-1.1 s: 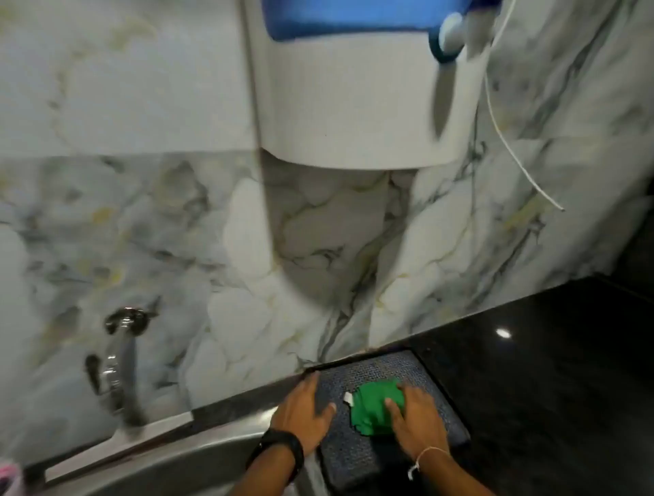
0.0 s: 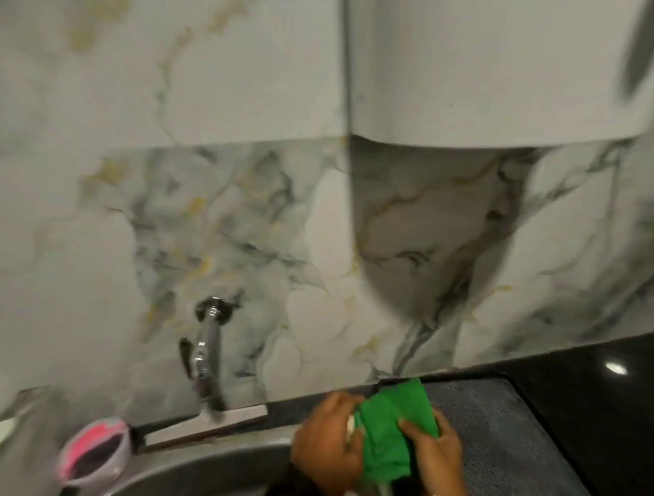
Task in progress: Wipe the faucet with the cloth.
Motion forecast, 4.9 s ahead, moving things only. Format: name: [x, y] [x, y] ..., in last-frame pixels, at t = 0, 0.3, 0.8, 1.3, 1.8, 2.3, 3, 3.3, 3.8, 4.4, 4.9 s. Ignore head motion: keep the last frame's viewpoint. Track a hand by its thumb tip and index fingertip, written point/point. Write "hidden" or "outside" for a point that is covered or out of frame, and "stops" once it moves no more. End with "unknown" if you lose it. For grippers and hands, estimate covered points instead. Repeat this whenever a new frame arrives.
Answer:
green cloth: [392, 430] [211, 294] [194, 332] [212, 304] [197, 308] [196, 331] [195, 373] [191, 355] [192, 369] [193, 319] [200, 415]
left hand: [363, 422]/[363, 392] [156, 257]/[163, 220] [168, 202]/[178, 160] [172, 201]/[181, 161] [168, 198]/[178, 156] [166, 196]/[172, 154] [171, 201]/[179, 159] [171, 200]/[179, 159] [171, 200]/[178, 158] [172, 201]/[180, 160] [181, 241]/[191, 187]
right hand: [398, 436]/[406, 415] [225, 320]/[212, 277] [202, 322]/[215, 315] [200, 302]/[231, 303] [192, 324]/[210, 304] [192, 312]/[220, 309] [212, 341]/[206, 347] [209, 312]/[218, 320] [185, 383]/[201, 337] [181, 330]/[196, 295] [230, 420]/[236, 400]

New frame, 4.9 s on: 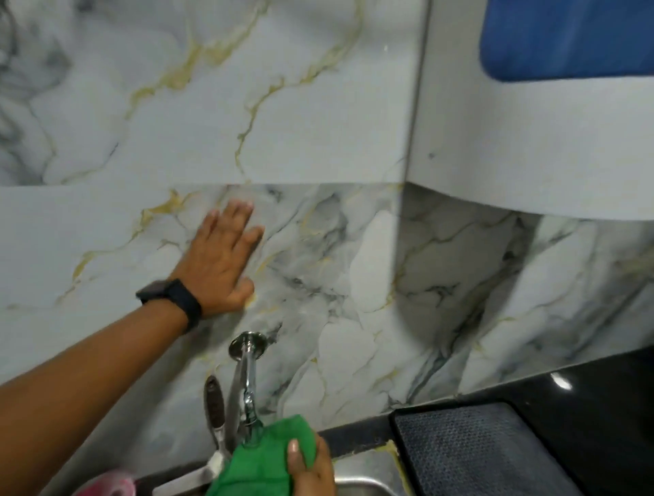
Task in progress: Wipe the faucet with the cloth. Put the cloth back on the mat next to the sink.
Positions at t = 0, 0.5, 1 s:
green cloth: [264, 462] [461, 451] [491, 466]
left hand: [252, 279]/[258, 224] [445, 458]/[439, 448] [481, 462]/[449, 445]
right hand: [297, 466]/[297, 444] [486, 424]/[463, 430] [501, 458]/[522, 465]

